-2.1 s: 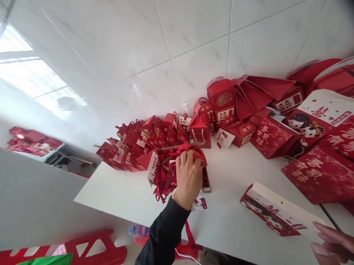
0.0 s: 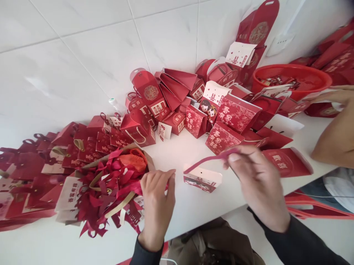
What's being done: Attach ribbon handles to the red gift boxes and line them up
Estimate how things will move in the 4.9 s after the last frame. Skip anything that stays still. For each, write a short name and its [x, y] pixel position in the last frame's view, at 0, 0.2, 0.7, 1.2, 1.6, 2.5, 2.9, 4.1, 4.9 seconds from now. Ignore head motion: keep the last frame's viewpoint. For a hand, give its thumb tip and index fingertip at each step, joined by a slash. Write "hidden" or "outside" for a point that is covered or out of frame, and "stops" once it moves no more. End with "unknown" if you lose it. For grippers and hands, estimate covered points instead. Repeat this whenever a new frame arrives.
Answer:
red and cream gift box with cartoon couple: [202, 178] [202, 178] [202, 178] [202, 178] [202, 178] [202, 178] [202, 178] [210, 178] [210, 178]
dark red ribbon handle strap: [209, 158] [248, 153] [226, 212] [230, 225] [231, 177] [224, 194] [226, 194] [232, 173] [221, 169]
left hand: [172, 176]/[176, 173] [156, 175]/[158, 169] [190, 178]/[192, 163] [212, 193]/[218, 191] [210, 194]/[217, 193] [222, 201]/[222, 209] [226, 196]/[224, 207] [199, 171]/[206, 163] [210, 177]/[207, 170]
right hand: [229, 154]/[228, 153] [266, 144]/[275, 148] [224, 178]/[224, 177] [221, 183]/[216, 187] [219, 189]/[217, 191] [228, 211]/[225, 216] [228, 208]/[226, 212] [230, 185]/[226, 180] [224, 180]/[220, 179]

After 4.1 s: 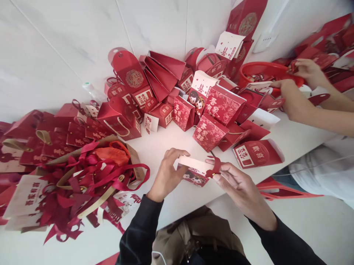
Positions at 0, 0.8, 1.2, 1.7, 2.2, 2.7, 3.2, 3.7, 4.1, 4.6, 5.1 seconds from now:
red and cream gift box with cartoon couple: [195, 170] [194, 170] [195, 170] [197, 173] [195, 174] [194, 177] [197, 178] [205, 184] [208, 185] [200, 183] [198, 184]
dark red ribbon handle strap: [216, 164] [205, 160] [207, 162] [209, 166] [202, 163] [201, 162] [198, 163] [195, 169] [204, 177] [213, 192] [214, 193]
left hand: [185, 164]/[191, 156] [195, 169]/[192, 163] [194, 169]/[196, 164] [192, 170]/[196, 166] [195, 171]/[199, 168] [198, 174]/[201, 170] [205, 176]/[202, 172] [207, 183]/[209, 177] [206, 189]/[207, 187] [211, 196]/[212, 192] [212, 198]/[213, 193]
right hand: [214, 176]/[210, 171] [208, 172]/[204, 171] [209, 175]/[207, 176] [209, 177]/[206, 177] [206, 172]/[202, 171] [205, 171]/[203, 172] [206, 169]/[206, 171] [205, 166]/[192, 159] [207, 167]/[205, 169] [214, 184]/[211, 184] [213, 187]/[212, 186]

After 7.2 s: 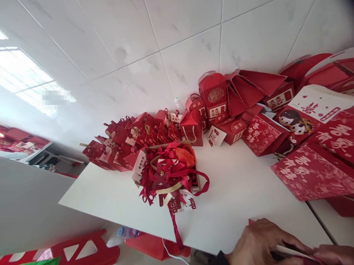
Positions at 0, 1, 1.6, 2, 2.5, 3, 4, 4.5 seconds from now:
red and cream gift box with cartoon couple: [285, 249] [288, 247] [307, 250] [307, 248] [309, 246] [309, 244] stops
left hand: outside/[313, 247] outside outside outside outside outside/[333, 264] outside outside

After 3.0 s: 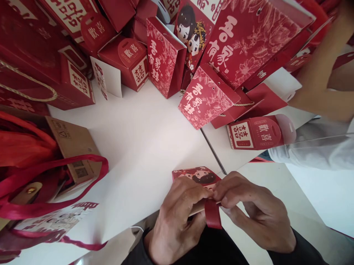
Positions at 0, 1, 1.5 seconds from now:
dark red ribbon handle strap: [212, 213] [225, 225] [225, 225]
left hand: [206, 206]/[214, 194] [215, 210]/[214, 196] [216, 210]/[217, 204]

